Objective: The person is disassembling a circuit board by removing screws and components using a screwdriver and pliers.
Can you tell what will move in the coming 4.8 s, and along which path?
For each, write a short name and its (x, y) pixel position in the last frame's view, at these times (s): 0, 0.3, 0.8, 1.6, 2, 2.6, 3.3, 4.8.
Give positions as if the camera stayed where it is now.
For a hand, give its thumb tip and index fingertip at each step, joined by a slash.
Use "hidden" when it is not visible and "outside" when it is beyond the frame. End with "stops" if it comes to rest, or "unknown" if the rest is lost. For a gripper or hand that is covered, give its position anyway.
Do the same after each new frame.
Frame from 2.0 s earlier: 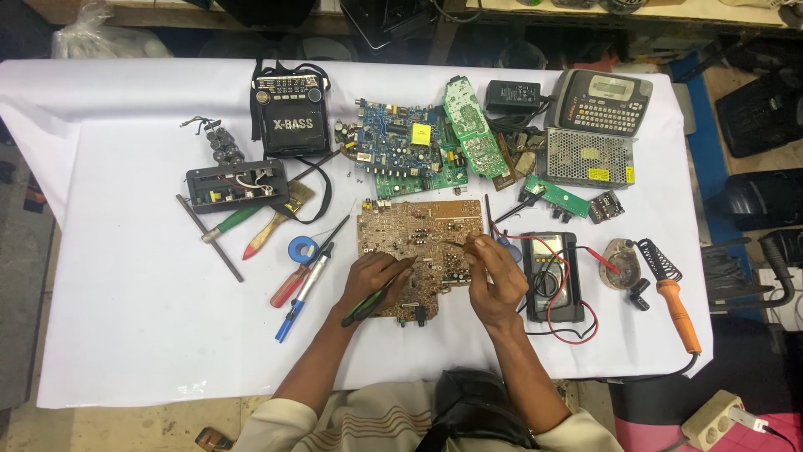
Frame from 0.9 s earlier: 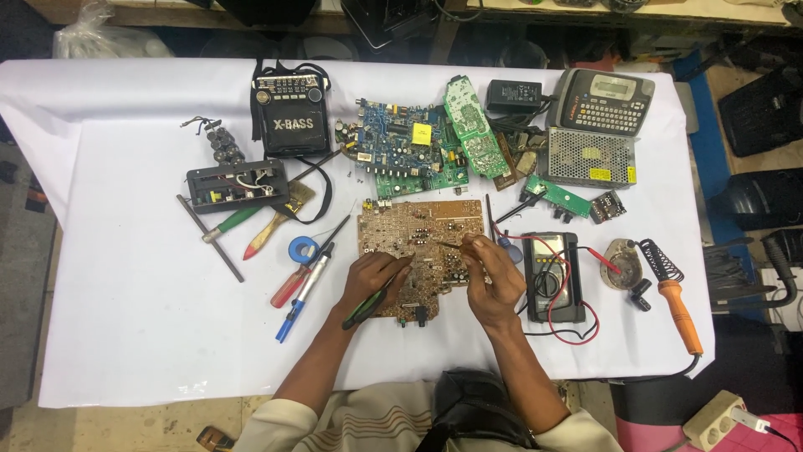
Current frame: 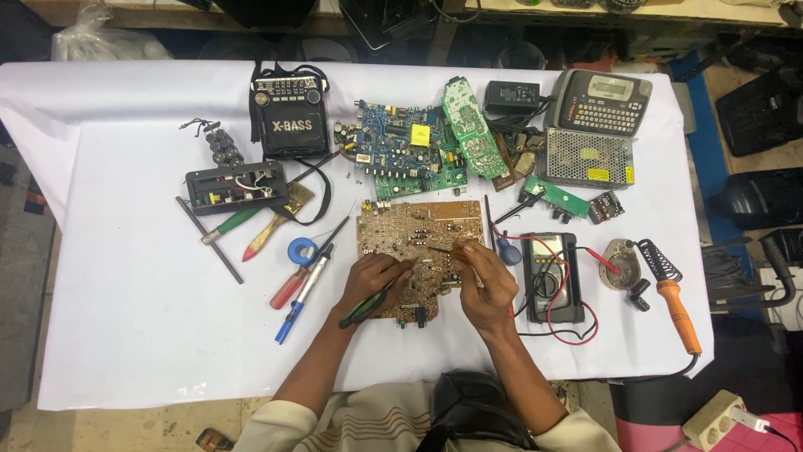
right hand: (458, 259)/(463, 247) (462, 256)/(465, 245) (462, 256)/(467, 245) (458, 256)/(463, 243) (456, 255)/(460, 243) (464, 253)/(467, 240) (466, 254)/(473, 240) (474, 253)/(481, 239)

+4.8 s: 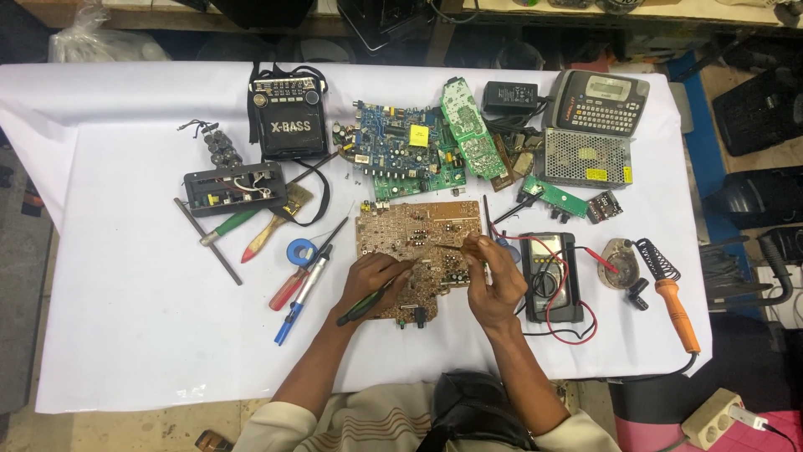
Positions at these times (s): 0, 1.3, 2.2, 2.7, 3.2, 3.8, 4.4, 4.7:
green and black handled pliers: (373, 298) (372, 297) (373, 296) (372, 299) (373, 294) (381, 284) (391, 282) (389, 286)
left hand: (409, 270)/(413, 267) (411, 273)/(413, 269) (409, 269)/(412, 266) (408, 267)/(410, 263) (409, 267)/(411, 264) (420, 259)/(421, 257) (425, 254)/(429, 248) (421, 251)/(422, 247)
right hand: (473, 253)/(480, 239) (461, 256)/(465, 244) (472, 252)/(480, 238) (480, 249)/(489, 234) (489, 249)/(500, 233) (492, 250)/(506, 234) (484, 250)/(500, 234) (478, 252)/(493, 235)

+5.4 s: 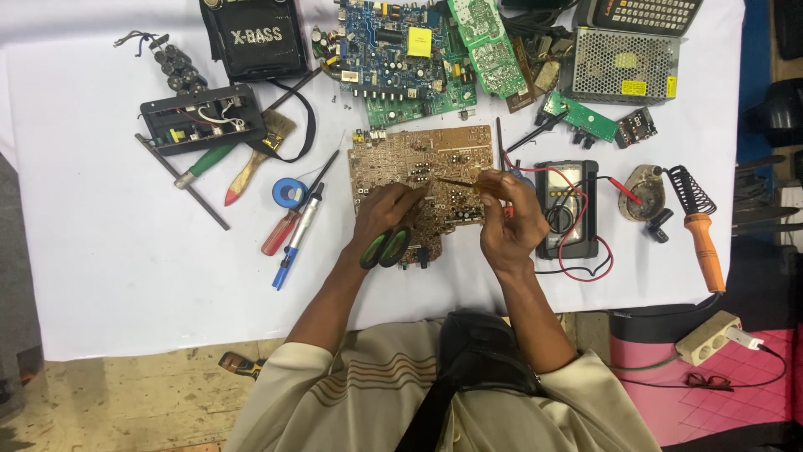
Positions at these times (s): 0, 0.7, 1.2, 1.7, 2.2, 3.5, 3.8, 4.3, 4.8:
amber-handled screwdriver: (476, 186) (484, 183) (491, 186) (499, 186) (492, 189) (485, 183) (480, 177) (473, 182) (472, 179)
left hand: (428, 200)/(420, 186) (423, 196)/(425, 183) (423, 202)/(428, 189) (422, 201)/(427, 192) (429, 204)/(430, 193) (421, 196)/(423, 192) (420, 203)/(429, 192) (404, 188)/(408, 178) (401, 185)/(405, 176)
right hand: (489, 191)/(505, 175) (494, 190)/(510, 175) (503, 192)/(516, 178) (510, 192)/(524, 178) (503, 193)/(517, 176) (500, 191)/(514, 177) (495, 186)/(509, 171) (489, 187)/(502, 171) (480, 181)/(490, 167)

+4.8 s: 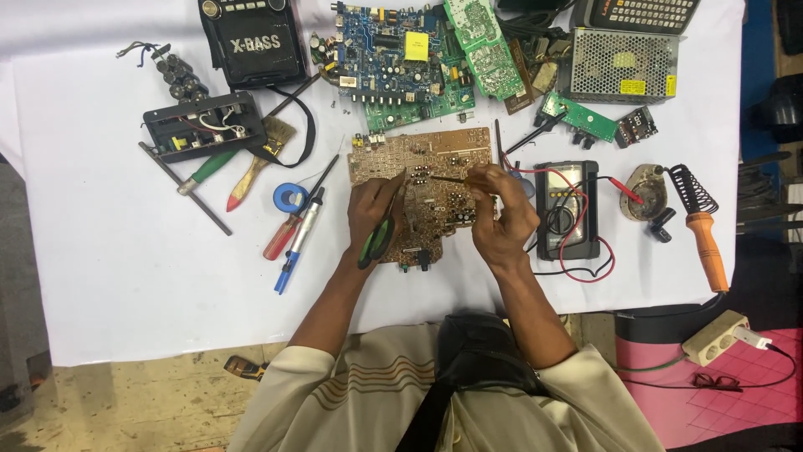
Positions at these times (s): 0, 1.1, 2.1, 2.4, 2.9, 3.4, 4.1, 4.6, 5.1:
green and black handled pliers: (381, 229) (377, 229) (381, 234) (386, 237) (386, 236) (388, 235) (391, 235) stops
left hand: (400, 189)/(404, 179) (404, 190)/(407, 182) (422, 201)/(417, 192) (425, 205)/(425, 197) (429, 201)/(427, 196) (426, 215)/(432, 202) (429, 201)/(431, 192) (427, 212)/(426, 196) (418, 212)/(421, 200)
right hand: (477, 184)/(487, 170) (486, 190)/(497, 175) (481, 193)/(496, 177) (484, 193)/(498, 175) (488, 189)/(505, 172) stops

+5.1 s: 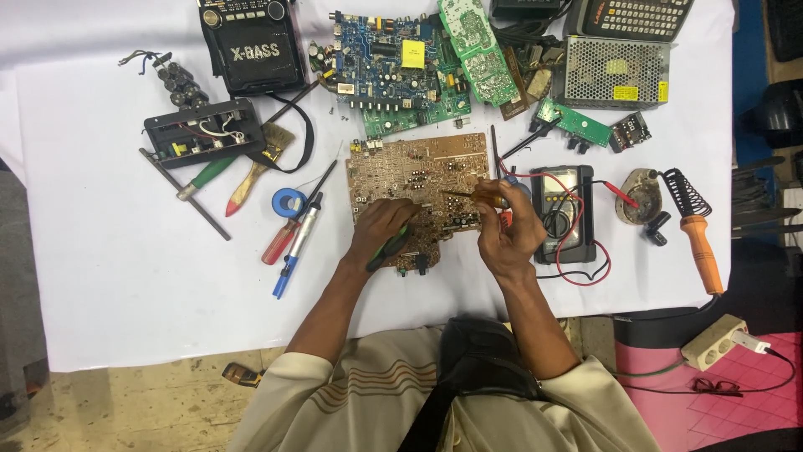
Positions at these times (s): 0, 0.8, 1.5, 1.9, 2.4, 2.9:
amber-handled screwdriver: (476, 196) (482, 190) (495, 186) (497, 191) stops
right hand: (480, 199)/(502, 180) (496, 197)/(515, 174) (515, 190)/(534, 163) (504, 192)/(530, 162) (506, 194)/(522, 168) (497, 194)/(528, 165)

